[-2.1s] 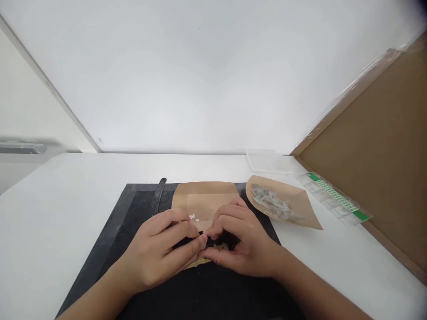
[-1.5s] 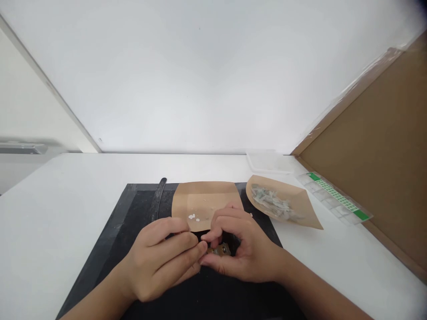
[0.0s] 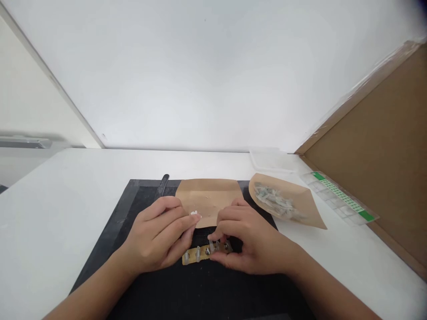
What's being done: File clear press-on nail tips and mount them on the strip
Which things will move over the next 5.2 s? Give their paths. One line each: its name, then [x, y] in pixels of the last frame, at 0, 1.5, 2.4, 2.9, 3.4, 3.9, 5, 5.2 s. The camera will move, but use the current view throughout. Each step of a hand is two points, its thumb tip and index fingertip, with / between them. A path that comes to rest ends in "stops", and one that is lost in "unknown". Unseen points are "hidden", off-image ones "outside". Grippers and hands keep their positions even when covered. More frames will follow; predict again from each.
left hand: [190, 221]/[199, 217] [189, 240]/[202, 240] [200, 249]/[203, 252] [194, 241]/[199, 245] [192, 244]/[197, 248] stops
right hand: [214, 258]/[216, 244] [212, 260]/[213, 250] [213, 260]/[213, 248] [213, 260]/[213, 247] [212, 262]/[216, 250] [211, 262]/[216, 255] [207, 253]/[223, 262] [207, 253]/[222, 262]

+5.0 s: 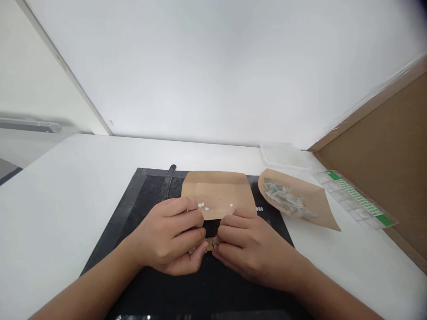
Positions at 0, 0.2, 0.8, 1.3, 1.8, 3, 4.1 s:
right hand: [215, 246]/[230, 256] [214, 246]/[229, 256] [214, 246]/[227, 259] [215, 244]/[229, 256] [213, 246]/[227, 261] [214, 254]/[214, 242] [214, 252]/[217, 244]

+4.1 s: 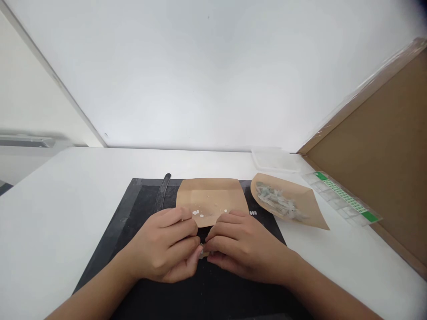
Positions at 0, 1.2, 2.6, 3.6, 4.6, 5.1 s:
left hand: [198, 243]/[198, 252] [178, 213]/[193, 204] [181, 215]/[197, 211] stops
right hand: [210, 258]/[212, 251] [228, 228]/[235, 230] [272, 174]/[277, 179] [262, 190]/[260, 193] [273, 185]/[273, 186] [275, 180]/[270, 182]

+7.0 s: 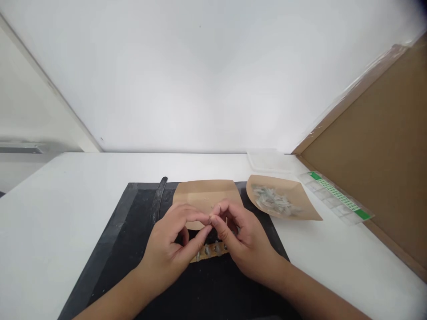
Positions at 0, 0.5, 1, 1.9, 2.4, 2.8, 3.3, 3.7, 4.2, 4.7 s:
clear press-on nail tip: [211, 220] [209, 223] [209, 218] [208, 218] [202, 211] [205, 216] [208, 223] [209, 223] [215, 214] [214, 215]
left hand: [206, 227]/[212, 221] [204, 224]/[212, 225] [202, 223]/[210, 219] [198, 221]/[204, 219] [194, 216]/[197, 214] [197, 220]/[200, 220] [202, 224]/[205, 227] [199, 225]/[203, 227] [191, 216]/[199, 213] [192, 211]/[198, 213]
right hand: [211, 217]/[212, 224] [209, 227]/[205, 220] [212, 218]/[208, 220] [213, 217]/[220, 223] [225, 201]/[217, 196] [211, 222]/[209, 208] [213, 224]/[208, 222] [218, 221]/[214, 220] [223, 216]/[219, 215] [222, 219]/[219, 218]

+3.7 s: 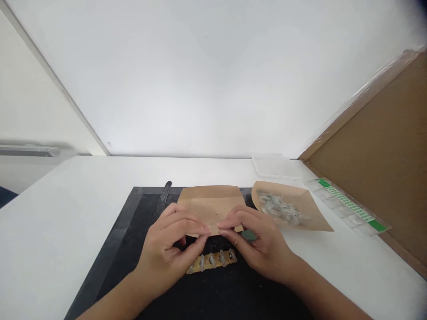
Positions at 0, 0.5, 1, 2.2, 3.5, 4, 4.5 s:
black nail file: [163, 199] [163, 199] [163, 199] [163, 199] [165, 201] [165, 202] [176, 190]
clear press-on nail tip: [214, 232] [221, 222] [220, 224] [220, 226] [226, 215] stops
left hand: [204, 233]/[208, 237] [196, 223]/[204, 222] [197, 219]/[203, 221] [191, 210]/[193, 213] [165, 213]/[158, 223] [161, 209]/[159, 212] [175, 196]/[176, 194]
right hand: [224, 230]/[220, 229] [229, 225]/[224, 224] [228, 228]/[225, 227] [229, 230]/[226, 229] [232, 221]/[234, 223] stops

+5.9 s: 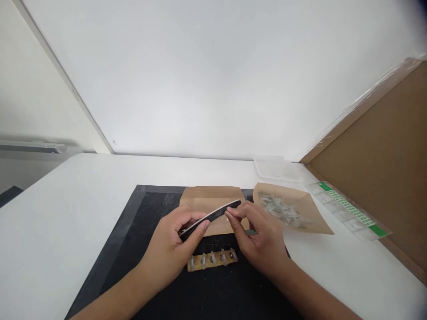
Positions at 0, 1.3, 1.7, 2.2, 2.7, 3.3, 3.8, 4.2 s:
clear press-on nail tip: [225, 211] [227, 211] [219, 216] [220, 210] [226, 208] [220, 205] [218, 204] [211, 213]
left hand: [206, 222]/[209, 224] [208, 226]/[215, 218] [206, 223]/[214, 218] [205, 223]/[213, 220] [205, 222]/[214, 218] [204, 221]/[212, 216] stops
right hand: [231, 214]/[232, 222] [232, 214]/[232, 220] [225, 215]/[230, 229] [226, 210]/[230, 222] [230, 210]/[233, 220] [222, 209]/[226, 221] [220, 208]/[224, 221] [218, 210]/[222, 222]

